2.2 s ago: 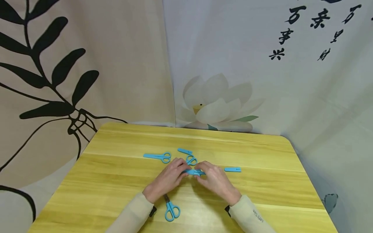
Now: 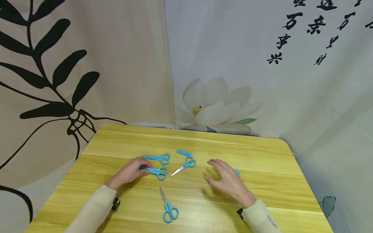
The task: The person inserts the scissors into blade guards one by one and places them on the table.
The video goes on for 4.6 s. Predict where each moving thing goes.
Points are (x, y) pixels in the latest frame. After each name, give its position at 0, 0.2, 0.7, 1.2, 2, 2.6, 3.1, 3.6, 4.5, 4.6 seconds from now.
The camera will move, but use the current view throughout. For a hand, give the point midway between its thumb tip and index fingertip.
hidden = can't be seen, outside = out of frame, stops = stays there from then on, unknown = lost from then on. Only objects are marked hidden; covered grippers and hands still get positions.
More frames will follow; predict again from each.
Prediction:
blue-handled scissors: (184, 166) (184, 166) (184, 166) (184, 166) (181, 167) (181, 167) (183, 168) (189, 169) (207, 168) (208, 168)
left hand: (147, 170) (148, 170) (148, 169) (148, 168) (143, 173) (143, 173) (143, 174) (149, 169) (183, 153) (184, 153)
right hand: (203, 170) (203, 170) (203, 170) (197, 171) (177, 169) (179, 169) (180, 169) (186, 171) (204, 171) (205, 171)

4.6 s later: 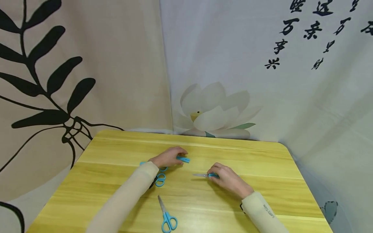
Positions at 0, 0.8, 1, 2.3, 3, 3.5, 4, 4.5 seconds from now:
blue blade guard: (183, 159) (184, 160) (185, 160) (183, 164) (183, 171) (183, 174) (185, 176) (186, 176)
left hand: (182, 158) (183, 161) (183, 161) (182, 166) (182, 173) (183, 175) (185, 177) (186, 178)

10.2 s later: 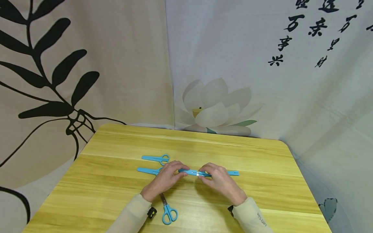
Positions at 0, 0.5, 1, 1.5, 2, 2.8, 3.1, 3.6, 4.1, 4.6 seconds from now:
blue-handled scissors: (200, 173) (199, 174) (199, 174) (199, 174) (197, 174) (193, 177) (191, 176) (180, 171) (170, 159) (165, 150)
blue blade guard: (188, 172) (188, 172) (188, 172) (188, 172) (187, 172) (182, 176) (180, 175) (169, 168) (158, 158) (155, 149)
left hand: (185, 172) (186, 173) (186, 173) (187, 173) (186, 173) (183, 177) (180, 177) (168, 169) (160, 159) (156, 150)
right hand: (195, 175) (195, 176) (195, 176) (194, 175) (193, 175) (188, 178) (187, 177) (193, 173) (196, 173) (197, 174)

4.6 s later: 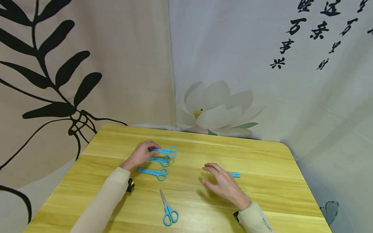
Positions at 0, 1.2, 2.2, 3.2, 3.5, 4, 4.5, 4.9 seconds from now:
left hand: (157, 151) (157, 149) (158, 149) (146, 166) (144, 167) (145, 169) (145, 169) (149, 170)
right hand: (199, 175) (200, 175) (195, 180) (160, 203) (166, 202) (165, 205) (167, 208) (171, 205)

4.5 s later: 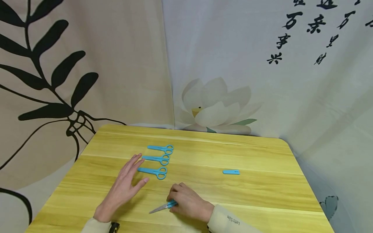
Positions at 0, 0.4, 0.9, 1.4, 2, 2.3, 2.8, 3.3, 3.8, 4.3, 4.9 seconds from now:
blue-handled scissors: (167, 205) (171, 205) (194, 193) (221, 188) (249, 184) (258, 184) (263, 183) (263, 183) (257, 183) (252, 182) (245, 184)
blue blade guard: (231, 172) (231, 172) (231, 172) (231, 172) (231, 172) (231, 172) (232, 171) (233, 172) (232, 172) (227, 171) (217, 170)
left hand: (143, 169) (147, 169) (165, 168) (189, 170) (216, 172) (225, 172) (229, 171) (231, 175) (230, 174) (225, 172) (215, 170)
right hand: (165, 207) (169, 204) (191, 195) (219, 189) (246, 184) (254, 184) (259, 184) (260, 184) (254, 183) (249, 182) (241, 185)

